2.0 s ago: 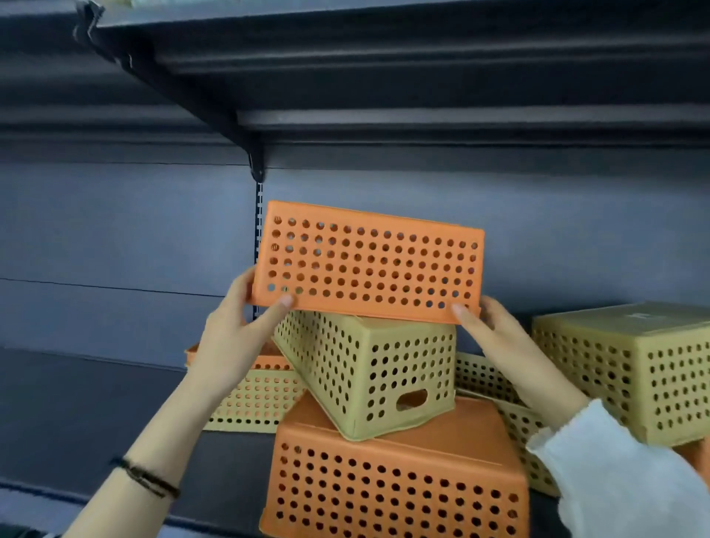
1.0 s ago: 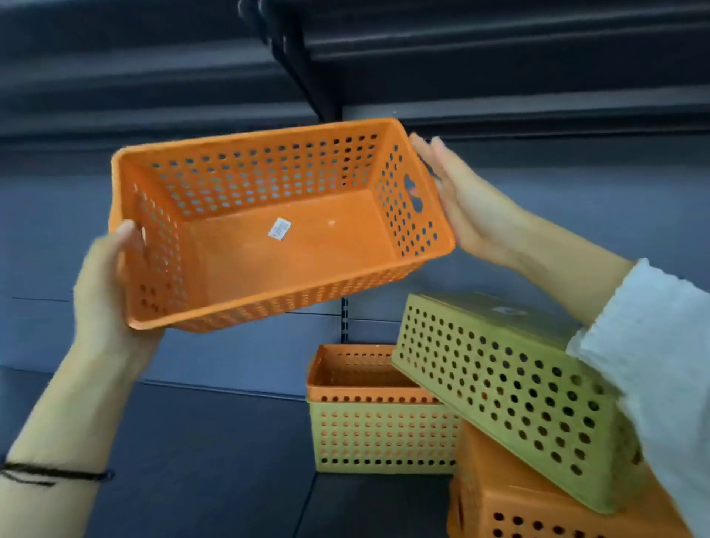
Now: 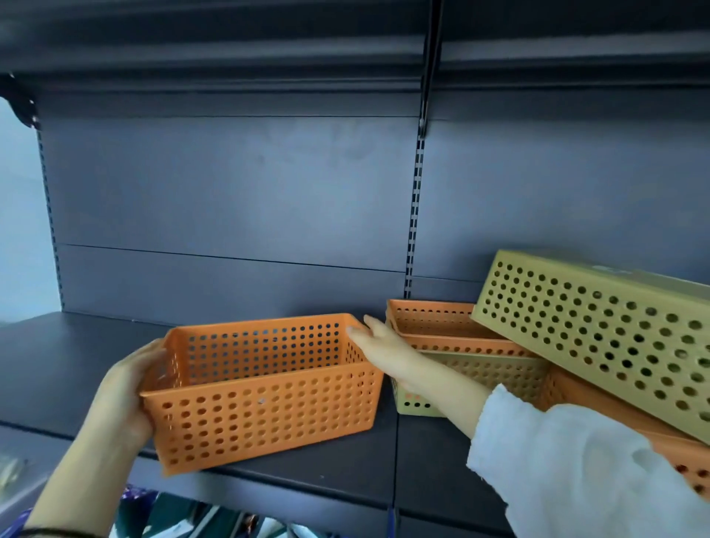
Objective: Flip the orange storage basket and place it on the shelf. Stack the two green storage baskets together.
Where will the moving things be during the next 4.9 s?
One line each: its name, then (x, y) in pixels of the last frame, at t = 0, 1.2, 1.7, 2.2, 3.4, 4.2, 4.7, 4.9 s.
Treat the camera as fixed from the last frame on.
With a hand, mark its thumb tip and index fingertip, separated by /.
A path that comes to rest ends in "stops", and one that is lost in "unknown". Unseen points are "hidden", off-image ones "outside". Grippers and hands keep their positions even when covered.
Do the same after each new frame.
orange perforated basket: (264, 390) (465, 385) stops
green perforated basket: (605, 333) (628, 340) outside (688, 345) outside outside stops
left hand: (171, 355)/(184, 341) (561, 279)/(492, 276) outside/(597, 182) (571, 268)/(566, 249) outside/(695, 276) outside/(670, 177) outside/(646, 152) outside/(685, 118)
right hand: (346, 321)/(360, 313) outside outside outside outside outside outside outside

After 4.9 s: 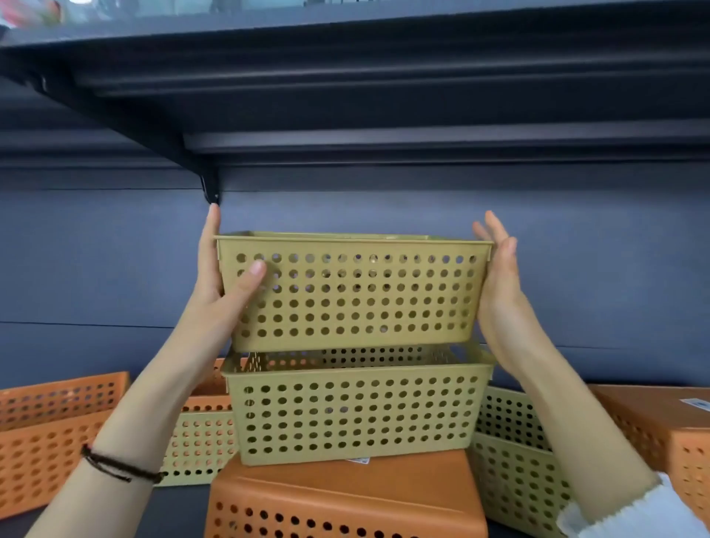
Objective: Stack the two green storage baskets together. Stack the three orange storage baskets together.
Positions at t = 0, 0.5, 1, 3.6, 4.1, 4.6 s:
orange perforated basket: (346, 501) (346, 501) (346, 501) hidden (331, 372) (292, 354)
green perforated basket: (357, 408) (357, 408) (368, 384) (548, 422) stops
green perforated basket: (355, 291) (361, 324) (374, 312) (532, 384) stops
left hand: (259, 263)/(212, 202) (254, 340)/(264, 317) (296, 349)/(264, 280) unknown
right hand: (512, 235)/(491, 204) (499, 308)/(448, 304) (475, 343)/(475, 296) unknown

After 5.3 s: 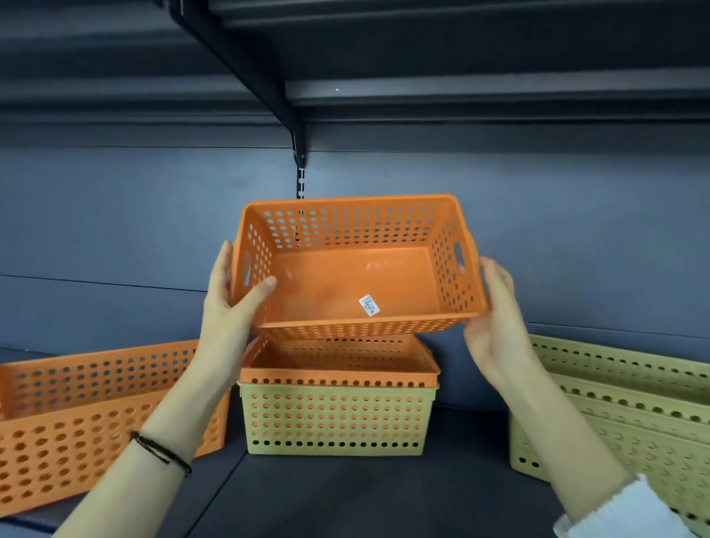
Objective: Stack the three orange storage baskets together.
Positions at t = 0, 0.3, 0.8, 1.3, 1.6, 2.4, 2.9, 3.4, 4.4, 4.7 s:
orange perforated basket: (94, 422) (94, 422) (94, 422) (94, 422) (94, 422) (92, 313) (273, 290) (338, 300) (347, 342) (347, 350)
orange perforated basket: (357, 268) (322, 315) (316, 330) (331, 358) (318, 367) (318, 367) (318, 367) (318, 367) (318, 367) (327, 383)
orange perforated basket: (338, 363) (338, 363) (338, 363) (338, 363) (338, 363) (338, 363) (338, 363) (338, 363) (338, 363) (322, 401)
left hand: (272, 278)/(228, 239) (269, 301)/(251, 290) (276, 305)/(268, 298) (273, 327)/(264, 325) (238, 352)/(227, 337) (205, 299)/(181, 302) (353, 309)/(335, 294) (275, 300)/(258, 271) (272, 348)/(259, 332) (282, 357)/(262, 337)
right hand: (484, 261)/(470, 263) (426, 303)/(412, 298) (445, 332)/(445, 310) (451, 345)/(444, 341) (450, 354)/(442, 337) (435, 352)/(449, 330) (364, 318)/(370, 289) (437, 303)/(439, 295) (445, 345)/(446, 325) (462, 356)/(446, 346)

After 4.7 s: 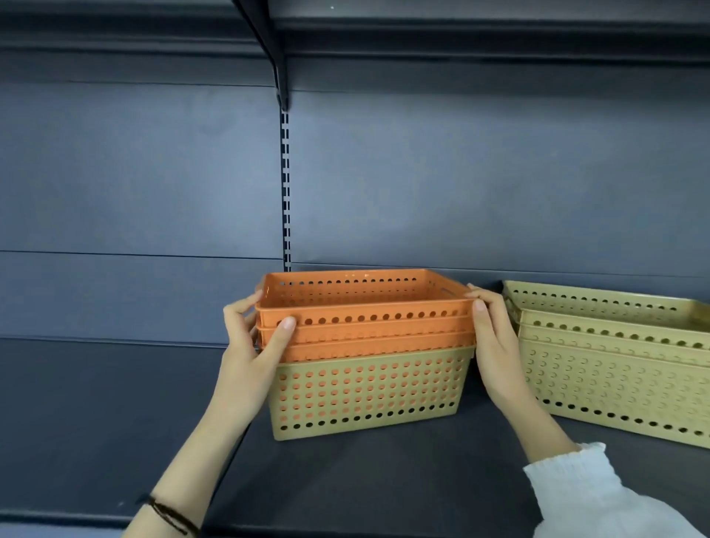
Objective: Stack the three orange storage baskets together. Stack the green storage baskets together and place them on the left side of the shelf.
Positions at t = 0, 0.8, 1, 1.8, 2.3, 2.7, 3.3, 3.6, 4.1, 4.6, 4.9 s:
orange perforated basket: (368, 302) (360, 252) (374, 218) (600, 333) (663, 399) (555, 380) (511, 371) (476, 363) (365, 323) (333, 316) (333, 316)
orange perforated basket: (372, 332) (371, 279) (388, 244) outside outside (632, 459) (561, 439) (511, 428) (372, 359) (348, 347) (348, 347)
orange perforated basket: (372, 349) (368, 318) (379, 294) (671, 487) outside (573, 503) (522, 486) (484, 474) (366, 399) (333, 389) (333, 389)
green perforated basket: (369, 393) (369, 393) (369, 393) (369, 393) (369, 393) (355, 369) (285, 358) (295, 268) (393, 203) (505, 246) (639, 231)
left hand: (297, 314)/(271, 295) (305, 315)/(265, 236) (313, 285)/(259, 196) (600, 505)/(504, 343) (486, 447)/(489, 388) (343, 359)/(291, 326) (233, 362)/(205, 359) (228, 282)/(204, 272) (252, 223)/(227, 202) (395, 233)/(384, 205) (529, 226)/(515, 167)
right hand: (477, 302)/(460, 294) (434, 321)/(458, 264) (458, 283)/(483, 231) outside outside outside (698, 509)/outside (647, 500)/(690, 369) (443, 395)/(496, 317) (644, 264)/(637, 224) outside

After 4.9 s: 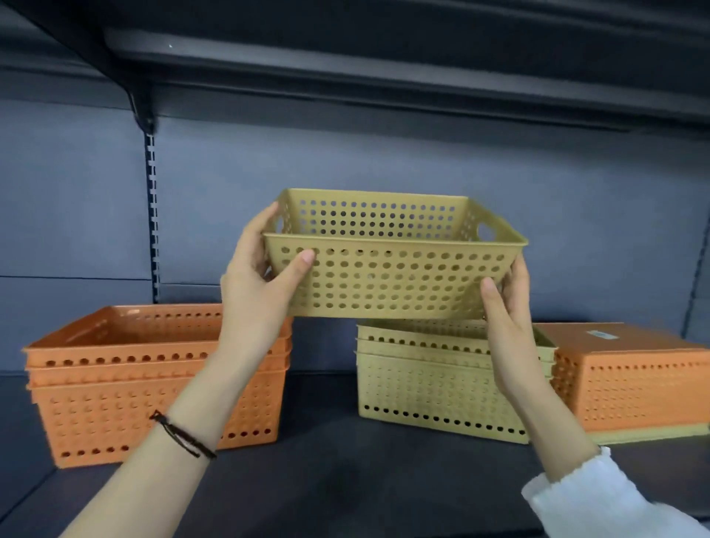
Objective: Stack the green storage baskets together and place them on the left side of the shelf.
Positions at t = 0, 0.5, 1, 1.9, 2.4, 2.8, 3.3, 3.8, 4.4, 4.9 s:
orange perforated basket: (630, 377) (630, 377) (630, 377) (596, 378) (569, 371) (594, 282) (482, 200) (381, 223) (260, 243) (221, 294)
green perforated basket: (394, 257) (470, 295) (450, 314) (437, 314) stops
left hand: (308, 252)/(282, 202) (385, 276)/(386, 265) (377, 312)/(381, 305) (651, 398)/(562, 342) (569, 362)/(528, 331) (609, 292)/(558, 252) (520, 219)/(458, 170) (334, 211)/(317, 171) (74, 200)/(59, 168) (22, 240)/(54, 240)
right hand: (485, 279)/(505, 241) (554, 305)/(553, 283) (542, 325)/(517, 326) (667, 353)/(637, 345) (669, 358)/(680, 350) outside (682, 217)/(632, 198) (546, 206)/(497, 196) (346, 220)/(333, 201) (285, 242)/(268, 239)

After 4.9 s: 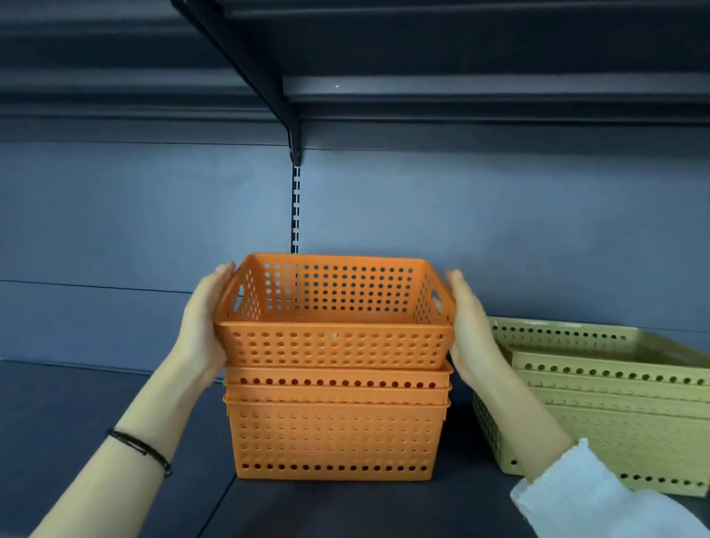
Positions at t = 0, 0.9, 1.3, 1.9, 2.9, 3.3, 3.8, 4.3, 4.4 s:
orange perforated basket: (336, 313) (299, 325) stops
green perforated basket: outside outside outside outside outside outside outside (618, 311) (614, 315)
left hand: (229, 268)/(251, 268) (472, 441)/(477, 400) outside outside outside outside outside/(640, 214) (557, 271)/(491, 266) (556, 281)/(484, 272)
right hand: (448, 271)/(429, 267) (565, 377)/(552, 352) outside outside outside outside outside outside outside

